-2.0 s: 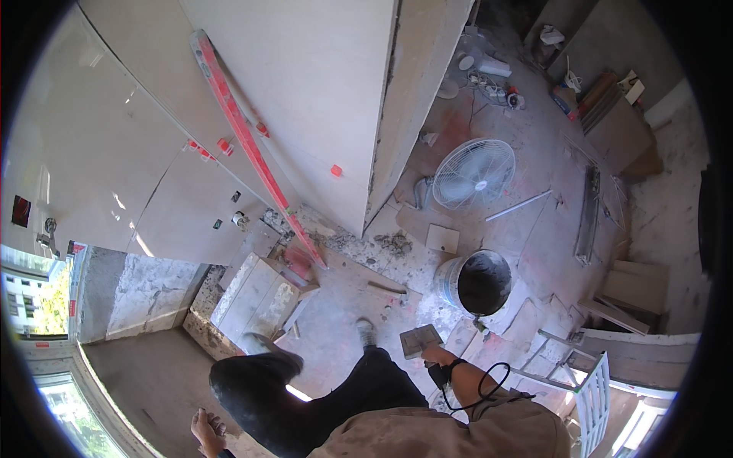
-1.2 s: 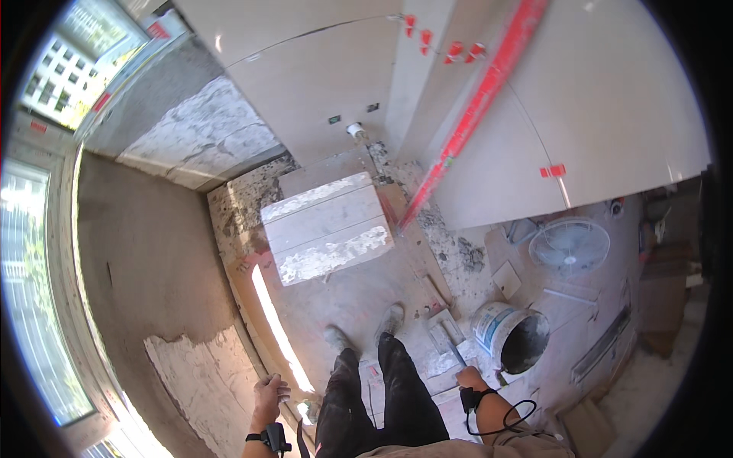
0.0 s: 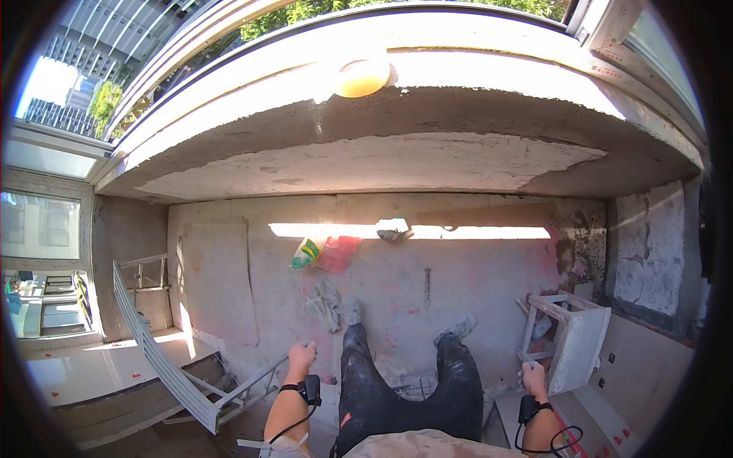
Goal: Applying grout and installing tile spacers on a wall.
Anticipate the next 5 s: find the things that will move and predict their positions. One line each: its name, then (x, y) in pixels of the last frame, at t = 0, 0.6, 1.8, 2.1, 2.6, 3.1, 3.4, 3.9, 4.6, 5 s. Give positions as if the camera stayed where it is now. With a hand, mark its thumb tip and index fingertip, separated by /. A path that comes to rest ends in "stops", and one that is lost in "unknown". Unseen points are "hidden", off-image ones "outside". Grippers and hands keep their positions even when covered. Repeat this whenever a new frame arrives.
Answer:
metal trowel: (512, 382) (476, 418) (478, 406) (482, 407) (477, 401) (461, 406) (487, 401) (530, 390) stops
clear plastic bag of red wedges: (338, 253) (338, 253) (357, 261) (360, 259) (350, 263) (350, 263) (350, 263) hidden hidden hidden
red tile leveling wedge: hidden hidden hidden hidden hidden (322, 290) (433, 319) (539, 389) (557, 376) (549, 380)
red tile leveling wedge: hidden hidden hidden hidden hidden (322, 302) (427, 337) (535, 396) (554, 384) (546, 386)
left hand: (312, 341)/(313, 345) (329, 257)/(326, 247) (339, 267)/(338, 266) (343, 259)/(340, 262) (330, 276)/(327, 276) (325, 294)/(327, 295) (428, 326)/(429, 323) (546, 350)/(542, 334) (584, 290)/(575, 283) (577, 305)/(571, 294)
right hand: (525, 361)/(522, 364) (472, 432)/(472, 439) (476, 417)/(472, 425) (478, 415)/(476, 423) (479, 416)/(476, 423) (477, 402)/(475, 409) (456, 361)/(450, 356) (542, 389)/(534, 384) (561, 377)/(555, 374) (551, 379)/(547, 375)

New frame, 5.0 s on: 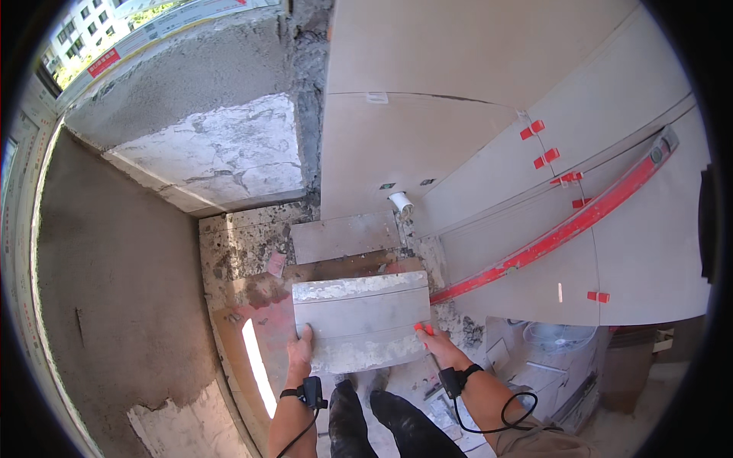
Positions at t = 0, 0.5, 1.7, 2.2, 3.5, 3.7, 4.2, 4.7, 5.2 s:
white wooden stool: (362, 322) (360, 303) (360, 303) (360, 303) (360, 303) (360, 303) (360, 303) (360, 303) hidden
red tile leveling wedge: (419, 327) (557, 306) hidden hidden hidden hidden hidden hidden hidden
red tile leveling wedge: (428, 331) (552, 302) hidden hidden hidden hidden hidden hidden hidden
left hand: (309, 326)/(300, 323) (423, 353)/(409, 313) unknown
right hand: (418, 328)/(414, 328) (545, 306)/(541, 288) unknown

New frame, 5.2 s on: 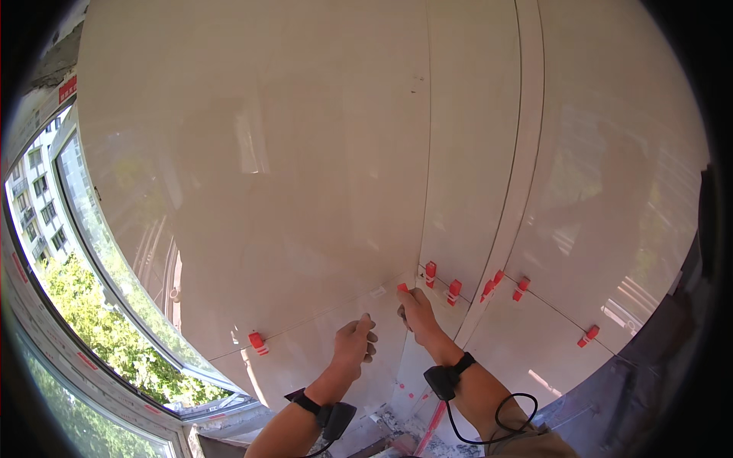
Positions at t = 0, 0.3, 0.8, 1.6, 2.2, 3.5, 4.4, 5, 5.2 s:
red tile leveling wedge: (403, 289) (400, 289) (401, 284) (375, 284) hidden hidden (374, 287) stops
left hand: (367, 314)/(374, 328) (378, 284)/(388, 293) (380, 291)/(387, 300) (372, 302)/(377, 312) (377, 264)/(388, 295) (380, 276)/(388, 299) (355, 314)/(368, 331) (381, 267)/(388, 295) (382, 270)/(384, 294)
right hand: (399, 288)/(400, 300) (399, 295)/(405, 290) (409, 285)/(411, 279) (379, 274)/(384, 268) (382, 271)/(378, 289) (383, 280)/(379, 291) (395, 278)/(391, 292) (385, 272)/(379, 286) (386, 274)/(379, 287)

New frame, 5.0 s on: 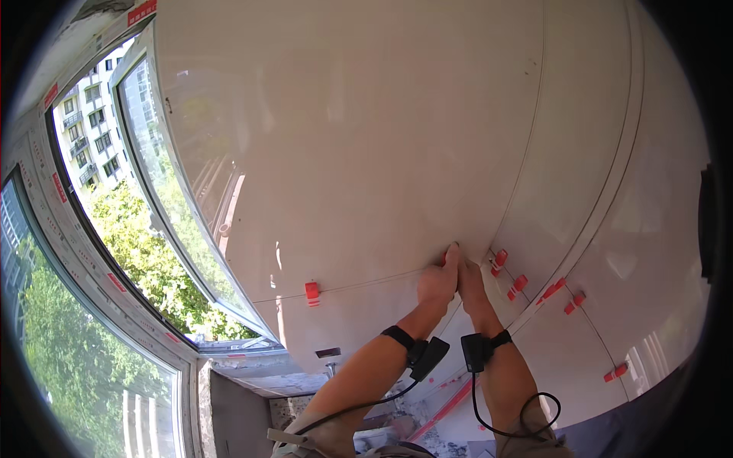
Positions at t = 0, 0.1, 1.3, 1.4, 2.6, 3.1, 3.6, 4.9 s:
left hand: (456, 245)/(452, 275) (455, 249)/(448, 273) outside outside outside outside outside outside
right hand: (458, 251)/(447, 264) (457, 254)/(446, 265) (432, 427)/(434, 435) (432, 430)/(434, 437) outside outside outside outside

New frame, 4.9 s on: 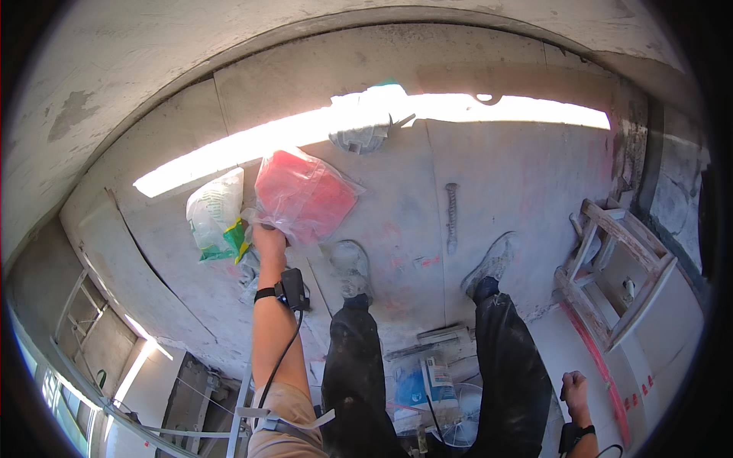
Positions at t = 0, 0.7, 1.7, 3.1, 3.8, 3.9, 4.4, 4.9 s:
metal trowel: hidden (538, 383) (584, 362) (673, 308) hidden hidden hidden hidden
white wooden stool: (616, 273) (616, 273) (631, 291) hidden hidden hidden hidden hidden
clear plastic bag of red wedges: (302, 196) (287, 212) hidden hidden hidden hidden hidden hidden
red tile leveling wedge: hidden (226, 278) (589, 361) (668, 314) (660, 364) (655, 360) (668, 338) (683, 319)
left hand: (275, 221)/(268, 214) (222, 269)/(212, 265) (659, 275)/(655, 251) (688, 273)/(674, 260) unknown
right hand: (566, 372)/(564, 380) (545, 378)/(541, 383) (598, 350)/(592, 348) (674, 312)/(663, 313) (662, 364)/(662, 358) (658, 360)/(658, 354) (673, 337)/(664, 336) (683, 323)/(680, 318)

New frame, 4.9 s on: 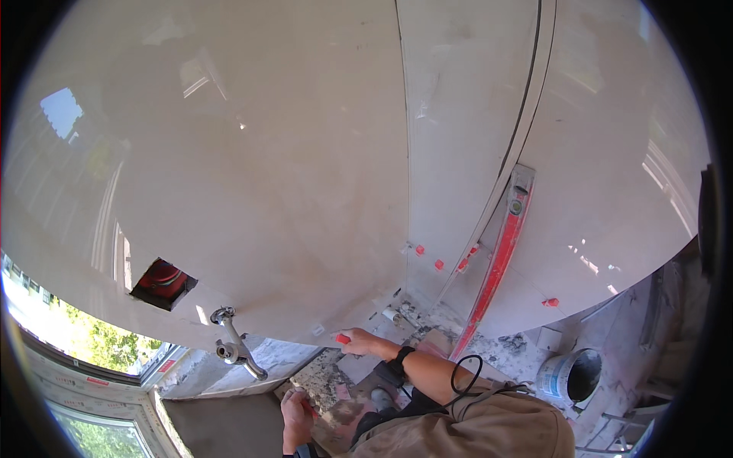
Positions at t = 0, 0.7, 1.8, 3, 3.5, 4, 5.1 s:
red tile leveling wedge: (342, 339) (344, 320) (330, 321) hidden hidden (312, 330) (312, 330)
red tile leveling wedge: (307, 406) hidden hidden hidden hidden hidden (346, 355)
left hand: (302, 390)/(301, 390) (320, 333)/(329, 337) (329, 330)/(339, 331) (324, 321)/(327, 330) (325, 320)/(331, 326) (318, 335)/(324, 347) (342, 332)/(348, 335)
right hand: (341, 334)/(340, 316) (333, 323)/(344, 317) (324, 323)/(337, 310) (327, 331)/(323, 330) (327, 326)/(331, 326) (344, 301)/(345, 308) (376, 283)/(375, 293)

